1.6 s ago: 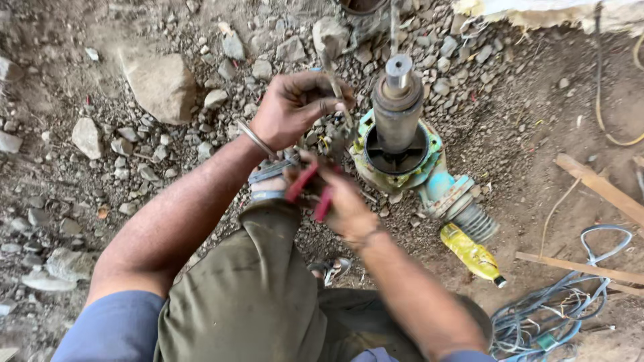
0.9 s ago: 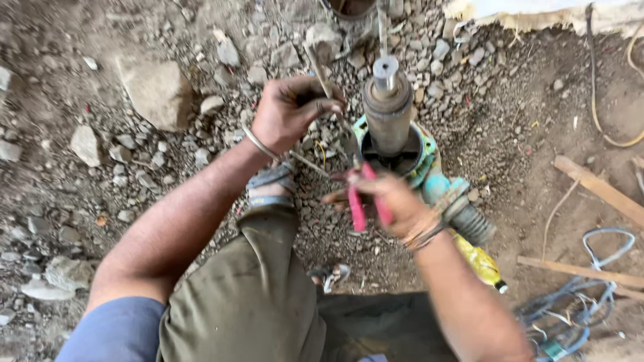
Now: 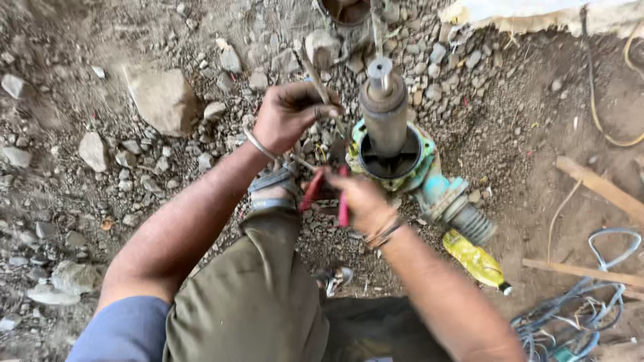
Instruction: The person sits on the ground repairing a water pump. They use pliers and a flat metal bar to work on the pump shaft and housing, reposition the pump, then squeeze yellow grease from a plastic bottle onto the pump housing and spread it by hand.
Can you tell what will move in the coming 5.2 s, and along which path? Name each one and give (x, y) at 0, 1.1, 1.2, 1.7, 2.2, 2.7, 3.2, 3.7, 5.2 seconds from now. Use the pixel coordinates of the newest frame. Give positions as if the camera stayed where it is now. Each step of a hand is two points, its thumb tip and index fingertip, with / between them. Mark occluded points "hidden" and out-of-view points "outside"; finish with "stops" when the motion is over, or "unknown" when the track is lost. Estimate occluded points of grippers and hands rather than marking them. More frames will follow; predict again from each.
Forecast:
red-handled pliers: (331, 176) (311, 160) (319, 164) (320, 173) (346, 177) (333, 207) (447, 321) (479, 338) (395, 265)
long thin metal tie rod: (323, 93) (322, 96) (323, 96) (323, 101) (325, 100) (320, 99) (286, 88) (283, 78) (273, 79)
left hand: (333, 109)/(334, 101) (335, 117)/(346, 106) (334, 114)/(341, 110) (341, 122)/(343, 114) (340, 120)/(338, 113) (320, 119)/(302, 115) (318, 129)/(323, 118) (325, 123)/(324, 117) (313, 118)/(315, 110)
right hand: (327, 168)/(315, 166) (301, 136)/(290, 146) (302, 139)/(301, 158) (307, 157)/(294, 152) (325, 164)/(330, 181) (325, 218)/(329, 225) (465, 312)/(485, 244) (498, 360)/(506, 298) (402, 286)/(401, 274)

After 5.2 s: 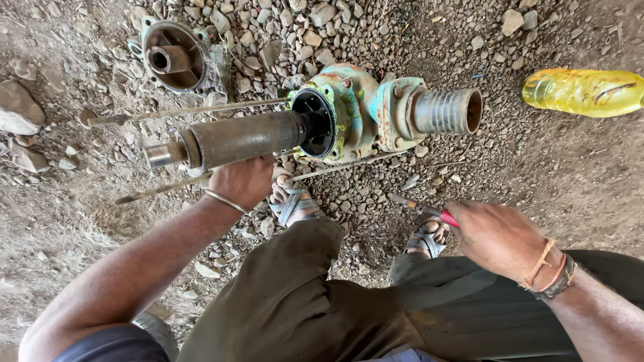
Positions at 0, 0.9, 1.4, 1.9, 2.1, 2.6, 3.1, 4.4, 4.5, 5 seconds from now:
red-handled pliers: (439, 214) (437, 212) (439, 212) (440, 209) (440, 205) (441, 203) (408, 203) (307, 187) (297, 195) (302, 181)
long thin metal tie rod: (201, 178) (204, 178) (205, 178) (213, 176) (212, 175) (212, 176) (215, 176) (222, 175) stops
left hand: (257, 165)/(257, 155) (268, 159)/(269, 148) (268, 156)/(273, 145) (249, 168)/(246, 163) (249, 168)/(245, 159) (246, 166)/(238, 153) (250, 165)/(244, 161) (239, 170)/(230, 171) (239, 172)/(230, 171) (244, 171)/(235, 161)
right hand: (461, 232)/(454, 218) (457, 226)/(451, 215) (459, 226)/(454, 217) (456, 222)/(454, 215) (457, 217)/(453, 210) (456, 216)/(454, 209) (412, 224)/(419, 221) (300, 190)/(303, 198) (289, 200)/(287, 203) (284, 197)/(291, 203)

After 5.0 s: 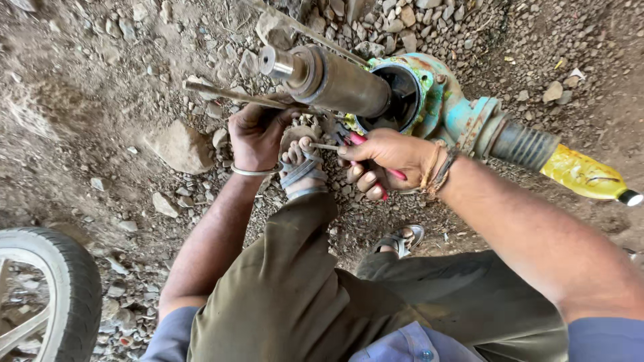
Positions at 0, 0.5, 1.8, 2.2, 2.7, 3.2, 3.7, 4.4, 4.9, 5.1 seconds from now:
red-handled pliers: (360, 149) (320, 160) (320, 152) (336, 159) (351, 140) (320, 157) (332, 160) (327, 159) (360, 149) (334, 161)
left hand: (291, 112)/(288, 97) (291, 116)/(287, 95) (293, 116)/(292, 97) (294, 114)/(293, 100) (298, 115)/(298, 100) (295, 119)/(300, 96) (302, 112)/(303, 100) (303, 113)/(301, 99) (307, 108)/(302, 104) (312, 106)/(298, 101)
right hand: (333, 158)/(338, 166) (299, 143)/(301, 162) (302, 142)/(306, 163) (325, 149)/(320, 160) (346, 143)/(343, 162) (303, 150)/(307, 164) (321, 155)/(314, 157) (323, 153)/(313, 152) (348, 140)/(343, 160) (324, 155)/(315, 151)

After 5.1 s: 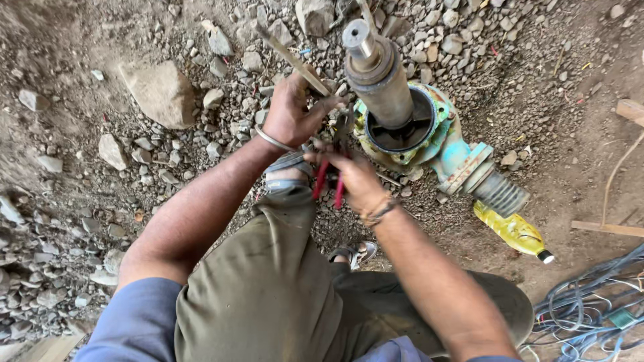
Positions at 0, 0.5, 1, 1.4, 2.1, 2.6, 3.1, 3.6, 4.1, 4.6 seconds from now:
red-handled pliers: (336, 158) (360, 158) (350, 194) (346, 182) (399, 232) (388, 237) (396, 236) stops
long thin metal tie rod: (306, 72) (307, 72) (305, 76) (307, 77) (310, 83) (303, 73) (299, 73) (302, 78) (298, 78) (290, 77)
left hand: (340, 96)/(330, 86) (330, 100)/(336, 87) (329, 98)/(334, 87) (329, 98)/(320, 93) (311, 90)/(318, 83) (306, 71)/(297, 74) (305, 70)/(296, 69) (298, 78)/(299, 73) (312, 98)/(322, 80) (317, 86)/(306, 82)
right hand: (329, 149)/(319, 143) (351, 147)/(337, 158) (343, 188)/(331, 191) (336, 176)/(325, 182) (383, 235)/(379, 230) (376, 241)/(378, 232) (390, 240)/(388, 231) stops

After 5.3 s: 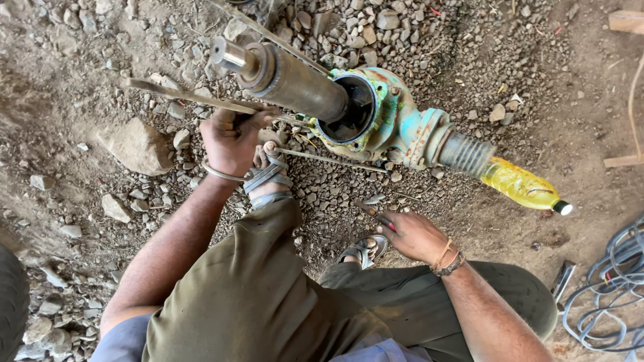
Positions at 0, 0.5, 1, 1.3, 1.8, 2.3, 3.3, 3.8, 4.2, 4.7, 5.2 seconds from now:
red-handled pliers: (388, 224) (391, 228) (400, 236) (404, 239) (400, 241) (384, 231) (357, 30) (338, 31) (344, 44) (329, 24) (327, 21)
long thin metal tie rod: (219, 104) (220, 98) (306, 152) (334, 148) (334, 148) (334, 148) hidden hidden hidden hidden hidden
long thin metal tie rod: (272, 37) (272, 37) (272, 37) (272, 37) (272, 37) (258, 24) (250, 29) (245, 28) (247, 35) (246, 42) (242, 38)
left hand: (262, 113)/(260, 106) (243, 111)/(246, 110) (318, 151)/(321, 155) (333, 157)/(340, 166) (269, 81)/(275, 85) (269, 59)/(277, 35) (274, 44)/(275, 32) (271, 43)/(273, 31) (270, 37)/(271, 16) (263, 47)/(271, 32) (267, 44)/(273, 31)
right hand: (380, 230)/(387, 225) (384, 234)/(387, 227) (392, 238)/(396, 227) (394, 241)/(403, 239) (393, 245)/(401, 244) (379, 241)/(380, 220) (379, 36)/outside (359, 40)/outside (363, 25)/(371, 21) (338, 3)/outside (327, 2)/outside

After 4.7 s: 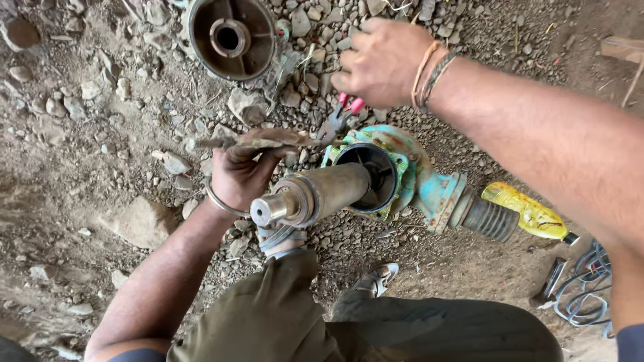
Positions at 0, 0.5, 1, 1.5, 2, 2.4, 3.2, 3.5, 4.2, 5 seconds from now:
red-handled pliers: (346, 105) (345, 106) (363, 121) (359, 112) (352, 90) (333, 111) (365, 108) (366, 129) (365, 137) (366, 141)
long thin metal tie rod: (264, 143) (261, 144) (268, 147) (281, 157) (274, 160) (270, 159) (262, 146) stops
left hand: (284, 149)/(293, 138) (291, 151)/(297, 139) (299, 152)/(309, 134) (304, 153)/(321, 137) (307, 150)/(322, 142) (308, 151)/(318, 138) (266, 152)/(273, 126) (262, 150)/(277, 131) (246, 147)/(244, 133) (239, 157)/(237, 138)
right hand: (356, 85)/(361, 77) (344, 88)/(356, 80) (390, 98)/(383, 92) (387, 126)/(365, 73) (387, 37)/(392, 25) (345, 39)/(332, 58) (378, 98)/(374, 54) (412, 108)/(383, 103) (424, 98)/(402, 102) (444, 110)/(405, 120)

